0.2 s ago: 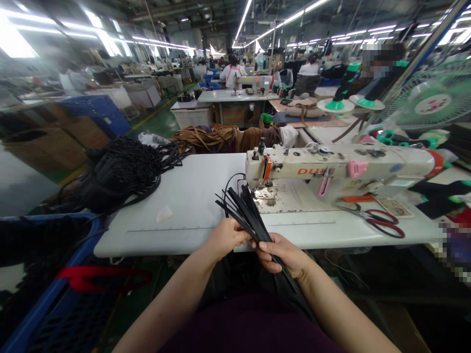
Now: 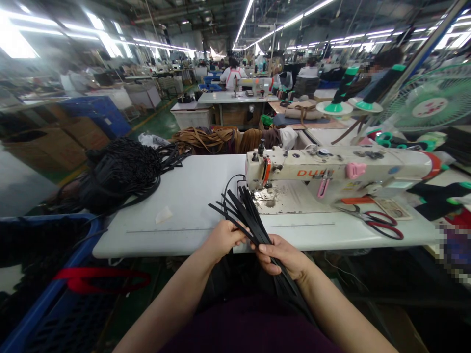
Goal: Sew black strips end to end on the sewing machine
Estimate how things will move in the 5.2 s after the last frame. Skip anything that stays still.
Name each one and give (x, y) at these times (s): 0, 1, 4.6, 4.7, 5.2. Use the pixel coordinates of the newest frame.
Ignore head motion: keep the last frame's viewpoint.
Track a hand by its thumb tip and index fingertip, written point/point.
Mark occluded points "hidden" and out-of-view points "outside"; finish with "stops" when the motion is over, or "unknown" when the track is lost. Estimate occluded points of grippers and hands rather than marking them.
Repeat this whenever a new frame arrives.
bundle of black strips: (259, 233) (310, 250) (278, 229) (278, 230) (283, 240)
long joined black strip: (227, 186) (227, 186) (245, 220) stops
right hand: (259, 247)/(254, 247) (299, 259)/(302, 261) (263, 233)/(266, 237) (263, 233)/(266, 238) (274, 241)/(273, 248)

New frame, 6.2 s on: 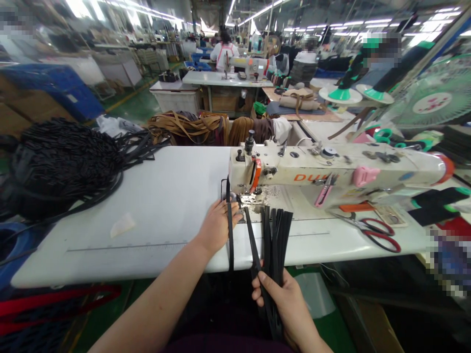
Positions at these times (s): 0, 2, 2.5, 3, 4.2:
bundle of black strips: (274, 259) (265, 245) (266, 247) (271, 258) (274, 262)
right hand: (258, 268)/(260, 264) (246, 250)/(252, 250) (248, 251)/(253, 251) (258, 262)/(255, 261) (258, 269)/(260, 269)

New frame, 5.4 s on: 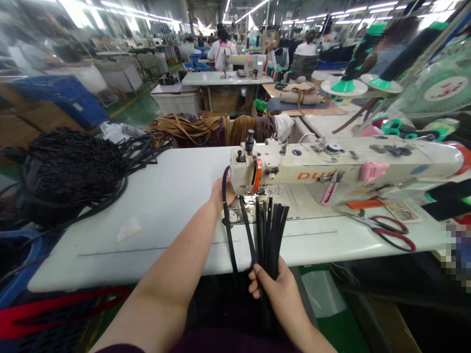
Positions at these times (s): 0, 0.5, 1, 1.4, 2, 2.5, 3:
bundle of black strips: (269, 252) (268, 249) (270, 250) (271, 258) (279, 263) stops
long joined black strip: hidden hidden (230, 224) (228, 229) (237, 233) (238, 233) (232, 221)
right hand: (253, 259)/(260, 262) (252, 256)/(258, 260) (253, 256)/(260, 260) (260, 262)/(260, 269) (265, 272)/(267, 273) stops

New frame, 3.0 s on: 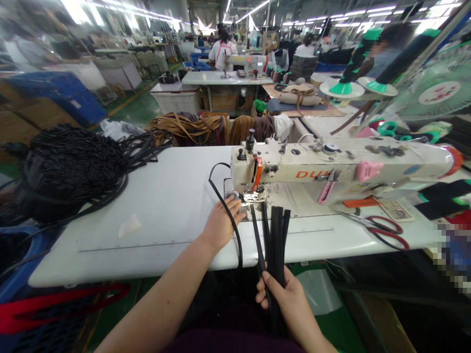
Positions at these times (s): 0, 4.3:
long joined black strip: (232, 219) (235, 230)

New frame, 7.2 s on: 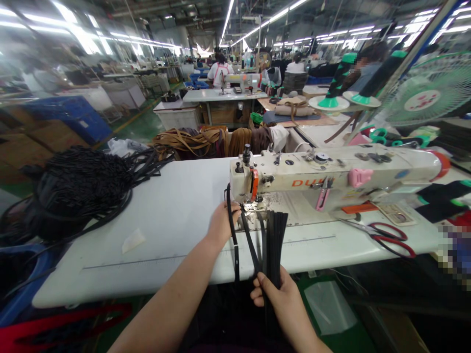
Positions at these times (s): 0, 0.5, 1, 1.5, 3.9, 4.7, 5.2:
long joined black strip: (233, 234) (237, 236) (238, 232) (235, 236) (216, 240) (236, 239) (235, 238)
left hand: (239, 209)/(242, 210) (242, 224)/(246, 217) (242, 223)/(246, 217) (243, 224)/(245, 217) (237, 196)/(241, 195) (241, 223)/(246, 217) (241, 223)/(246, 218)
right hand: (257, 268)/(261, 271) (263, 276)/(263, 279) (262, 278)/(262, 279) (261, 277)/(263, 278) (254, 265)/(259, 266) (266, 276)/(265, 282) (264, 277)/(264, 284)

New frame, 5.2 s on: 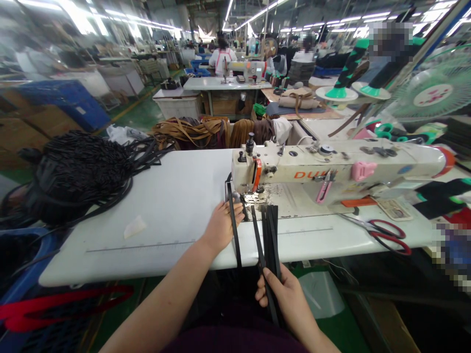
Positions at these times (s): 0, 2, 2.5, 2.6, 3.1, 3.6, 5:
bundle of black strips: (271, 255) (266, 246) (265, 244) (265, 244) (267, 247) (270, 249) (362, 230)
right hand: (263, 264)/(262, 271) (254, 252)/(258, 257) (253, 249)/(257, 255) (254, 248)/(257, 255) (255, 250)/(258, 255) (264, 256)/(261, 262) (401, 248)/(380, 225)

